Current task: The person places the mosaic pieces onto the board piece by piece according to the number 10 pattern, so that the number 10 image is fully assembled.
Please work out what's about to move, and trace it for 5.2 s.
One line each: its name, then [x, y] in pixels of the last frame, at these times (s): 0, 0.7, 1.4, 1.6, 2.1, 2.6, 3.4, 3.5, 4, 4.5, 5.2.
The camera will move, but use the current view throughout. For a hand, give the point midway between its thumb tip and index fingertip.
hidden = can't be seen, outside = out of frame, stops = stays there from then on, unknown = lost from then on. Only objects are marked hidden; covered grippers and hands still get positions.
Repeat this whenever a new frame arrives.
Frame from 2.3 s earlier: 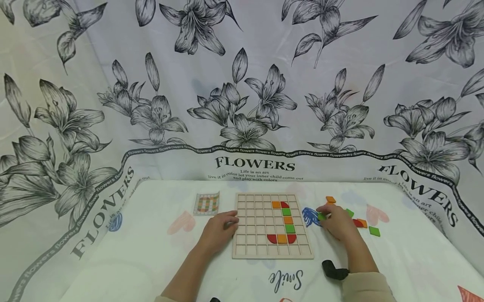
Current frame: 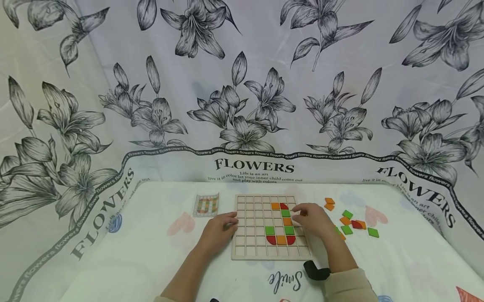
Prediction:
orange square tile: hidden [331, 225] [311, 218] [287, 221] [269, 222] stops
green square tile: [347, 215] [347, 215] [347, 215] [347, 215] [347, 215] [347, 215] [347, 215] [347, 215] [347, 215] [339, 214] [328, 213]
right hand: [288, 216] [324, 228] [305, 216] [284, 218] [265, 221] [264, 218] [262, 222] [262, 222] [284, 204] [342, 210] [325, 215]

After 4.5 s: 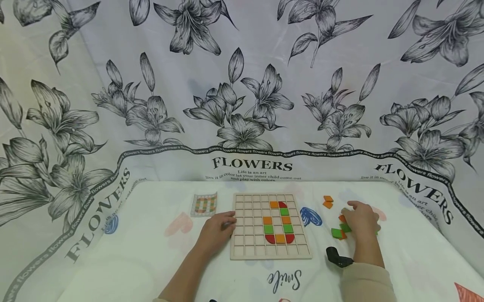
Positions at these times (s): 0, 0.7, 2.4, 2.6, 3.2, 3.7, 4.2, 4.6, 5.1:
green square tile: [338, 212] [327, 211] [266, 213] stops
red quarter-circle tile: hidden hidden hidden hidden hidden [329, 203] [282, 197] [265, 203] [265, 206]
right hand: [341, 208] [324, 213] [326, 208] [342, 213] [335, 218] [321, 202] [272, 198] [262, 204] [262, 203]

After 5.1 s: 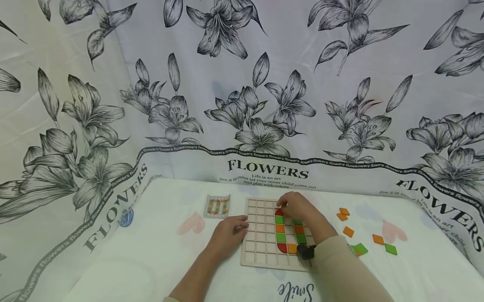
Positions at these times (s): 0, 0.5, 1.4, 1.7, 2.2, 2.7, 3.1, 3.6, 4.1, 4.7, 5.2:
orange square tile: [344, 211] [340, 210] [334, 207] [290, 204] [252, 209] stops
green square tile: [355, 250] [355, 250] [355, 250] [355, 250] [355, 250] [355, 250] [355, 250] [347, 247] [274, 216] [261, 211] [261, 210]
right hand: [276, 210] [324, 204] [328, 211] [284, 205] [249, 208] [257, 210] [322, 228] [340, 249] [269, 217] [255, 211] [291, 205]

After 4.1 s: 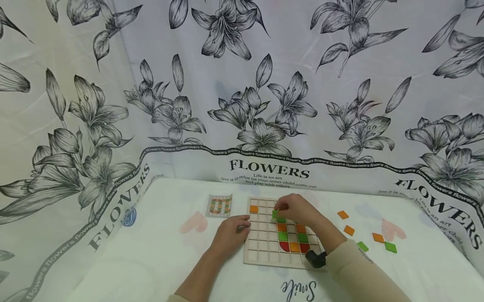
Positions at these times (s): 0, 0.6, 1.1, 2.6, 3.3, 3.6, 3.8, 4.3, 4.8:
green square tile: [276, 215] [264, 210] stops
orange square tile: [343, 215] [343, 215] [343, 215] [266, 214] [263, 217] stops
green square tile: [362, 247] [362, 247] [362, 247] [362, 247] [362, 247] [362, 247] [362, 247] [347, 231] [333, 217]
right hand: [271, 215] [257, 210] [292, 204] [260, 215] [275, 212] [318, 214] [341, 222] [348, 241] [325, 220]

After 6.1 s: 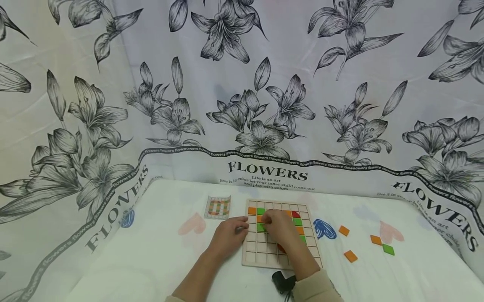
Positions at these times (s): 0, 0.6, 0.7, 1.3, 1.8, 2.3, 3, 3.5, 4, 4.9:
orange square tile: [344, 231] [342, 230] [341, 230] [339, 230] [279, 225] [261, 236] stops
green square tile: [388, 249] [388, 249] [388, 249] [388, 249] [388, 249] [388, 249] [388, 249] hidden hidden [261, 246]
right hand: [257, 225] [323, 216] [333, 221] [333, 232] [275, 226] [257, 236] [321, 223] unknown

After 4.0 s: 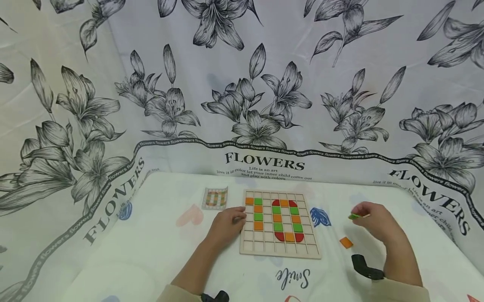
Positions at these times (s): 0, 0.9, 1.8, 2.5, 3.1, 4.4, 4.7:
orange square tile: [372, 227] [372, 227] [372, 227] [347, 221] [331, 216] [269, 236] [269, 236]

